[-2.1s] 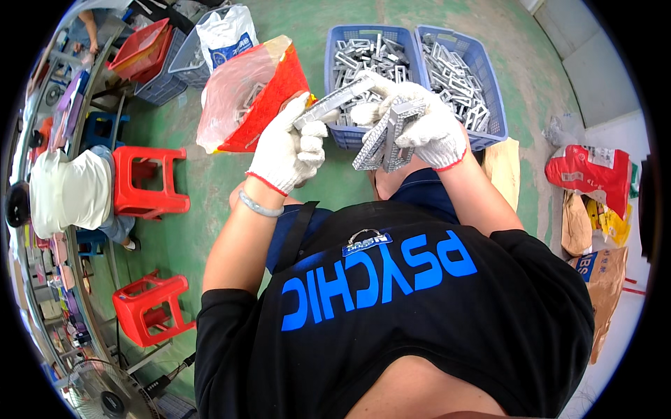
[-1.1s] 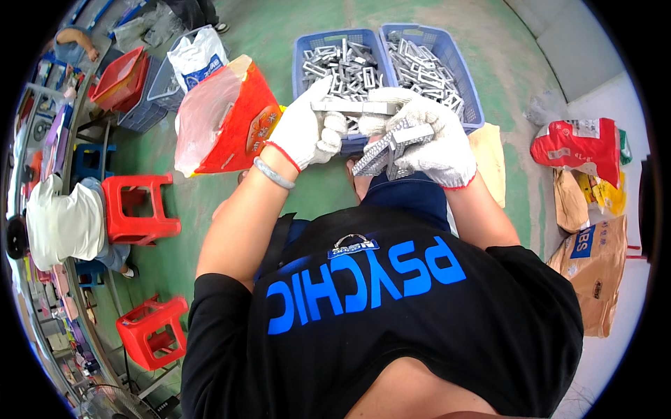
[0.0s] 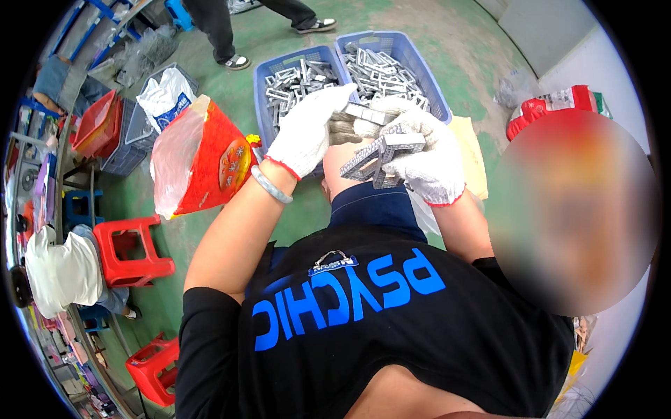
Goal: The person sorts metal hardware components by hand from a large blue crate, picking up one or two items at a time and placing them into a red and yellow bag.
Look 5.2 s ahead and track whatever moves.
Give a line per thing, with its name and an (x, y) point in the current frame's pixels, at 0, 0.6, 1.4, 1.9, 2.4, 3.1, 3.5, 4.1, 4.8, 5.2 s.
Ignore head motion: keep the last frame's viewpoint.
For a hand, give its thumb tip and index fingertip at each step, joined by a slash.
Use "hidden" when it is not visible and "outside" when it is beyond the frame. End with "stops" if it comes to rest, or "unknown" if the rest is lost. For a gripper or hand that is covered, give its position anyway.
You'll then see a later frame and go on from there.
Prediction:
rectangular metal frame: (365, 159) (355, 160) (450, 206) (438, 179) (359, 148) (247, 150) (235, 155) (222, 162) (174, 158) hidden
rectangular metal frame: (395, 159) (388, 158) (460, 213) (452, 186) (386, 156) (315, 152) (295, 159) (291, 165) (290, 160) (272, 150)
left hand: (334, 85)/(353, 94) (308, 73)/(348, 96) (309, 126)/(323, 142) (323, 142)/(332, 149) (354, 171)/(351, 145) (235, 164)/(268, 158) (226, 171)/(259, 165) (217, 177)/(251, 169) (167, 156)/(189, 157) (245, 163)/(268, 163)
right hand: (390, 168)/(385, 134) (389, 165)/(374, 110) (457, 199)/(453, 188) (455, 179)/(445, 164) (393, 162)/(352, 111) (314, 151)/(285, 107) (293, 156)/(267, 121) (288, 160)/(263, 128) (290, 151)/(267, 118) (281, 138)/(267, 94)

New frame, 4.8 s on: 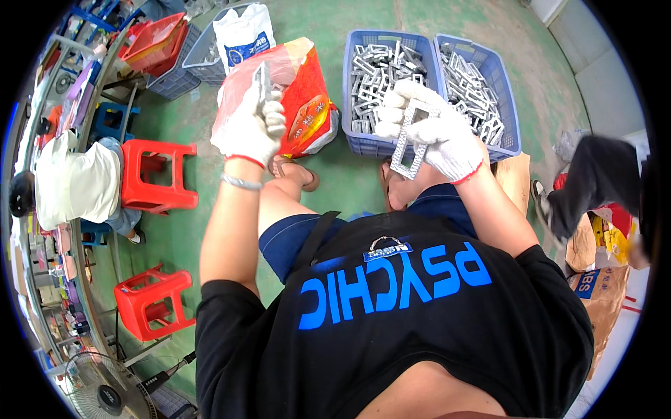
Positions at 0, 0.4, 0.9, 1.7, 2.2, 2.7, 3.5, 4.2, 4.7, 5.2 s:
rectangular metal frame: (414, 138) (407, 122) (399, 123) (399, 125) (421, 127) (522, 169) (494, 215) hidden hidden hidden
left hand: (255, 84)/(279, 94) (358, 122)/(372, 131) (383, 149)/(373, 127) (371, 140)/(369, 111) (382, 139)/(393, 108) (373, 153)/(362, 129) (366, 167)/(354, 150) (355, 177)/(343, 176) (347, 177)/(338, 181) (353, 170)/(346, 172)
right hand: (421, 130)/(402, 88) (423, 115)/(418, 66) (429, 125)/(404, 71) (416, 136)/(399, 94) (437, 140)/(426, 98) (533, 179)/(533, 167) (494, 225)/(499, 218) (443, 133)/(444, 122) (389, 123)/(387, 109) (382, 112)/(377, 97)

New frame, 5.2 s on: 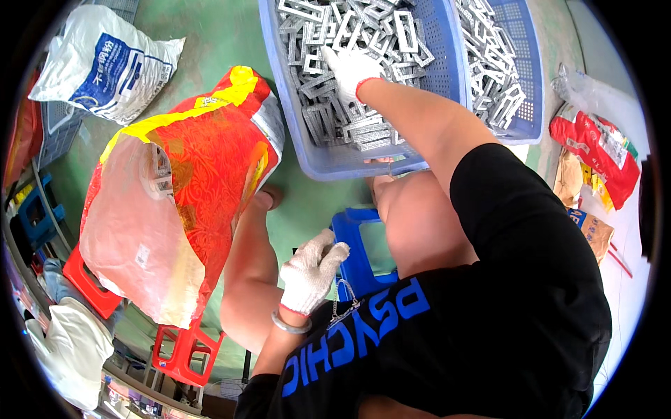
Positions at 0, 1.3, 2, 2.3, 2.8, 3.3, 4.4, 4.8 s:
rectangular metal frame: hidden (357, 123) (394, 380) (407, 378) (399, 379) (326, 391) hidden hidden
rectangular metal frame: hidden (359, 69) (429, 386) (440, 379) (449, 364) (444, 328) (424, 375) (415, 387)
rectangular metal frame: hidden hidden (468, 370) (456, 362) (442, 352) (440, 327) (445, 373) (458, 380)
left hand: (346, 250)/(333, 242) (340, 240)/(326, 216) (383, 391)/(369, 373) (377, 405)/(401, 375) (360, 392)/(403, 379) (287, 408)/(335, 382) (367, 408)/(383, 382) outside/(394, 390)
right hand: (348, 79)/(332, 53) (379, 103)/(371, 93) (428, 382)/(421, 365) (477, 372)/(436, 369) (476, 362)/(441, 356) (460, 331)/(426, 325) (492, 370)/(417, 385) (453, 389)/(422, 378)

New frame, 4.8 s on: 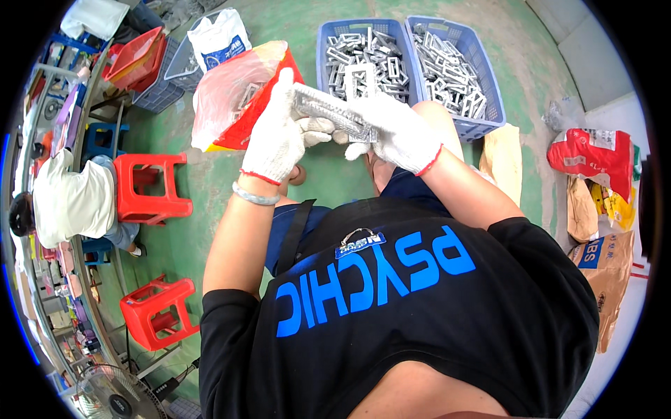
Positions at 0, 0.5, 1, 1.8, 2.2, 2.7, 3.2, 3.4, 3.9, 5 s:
rectangular metal frame: (334, 113) (323, 134) (292, 136) hidden hidden hidden hidden hidden hidden hidden
rectangular metal frame: (361, 94) (369, 96) (360, 102) (340, 116) (337, 111) (309, 101) hidden hidden hidden hidden
left hand: (294, 80)/(316, 91) (290, 112)/(303, 89) (255, 124)/(273, 91) (312, 89)/(334, 101) (312, 124)/(323, 101) (283, 116)/(296, 97) (232, 92)/(237, 92) (289, 107)/(294, 102) (312, 158)/(313, 163) (322, 145)/(327, 152)
right hand: (361, 104)/(338, 103) (370, 95)/(351, 100) (360, 106)/(346, 108) (356, 143)/(350, 113) (359, 124)/(361, 62) (361, 106)/(365, 61) (407, 85)/(417, 74) (400, 108)/(405, 96) (387, 111)/(377, 93) (381, 110)/(379, 103)

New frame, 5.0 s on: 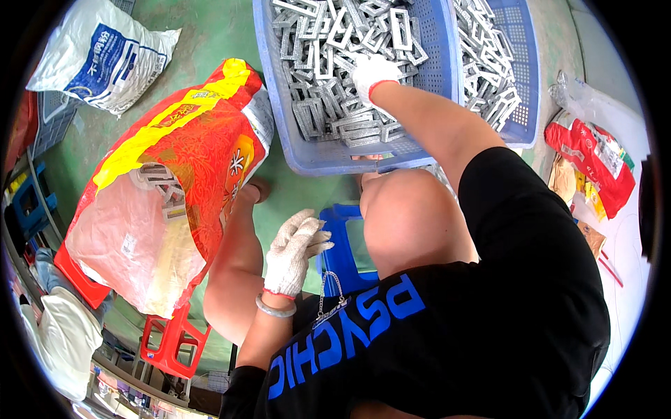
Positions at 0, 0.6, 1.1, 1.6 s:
right hand: (368, 85)/(362, 69) (367, 89)/(370, 82) (359, 68)/(365, 73) (366, 84)/(370, 75)

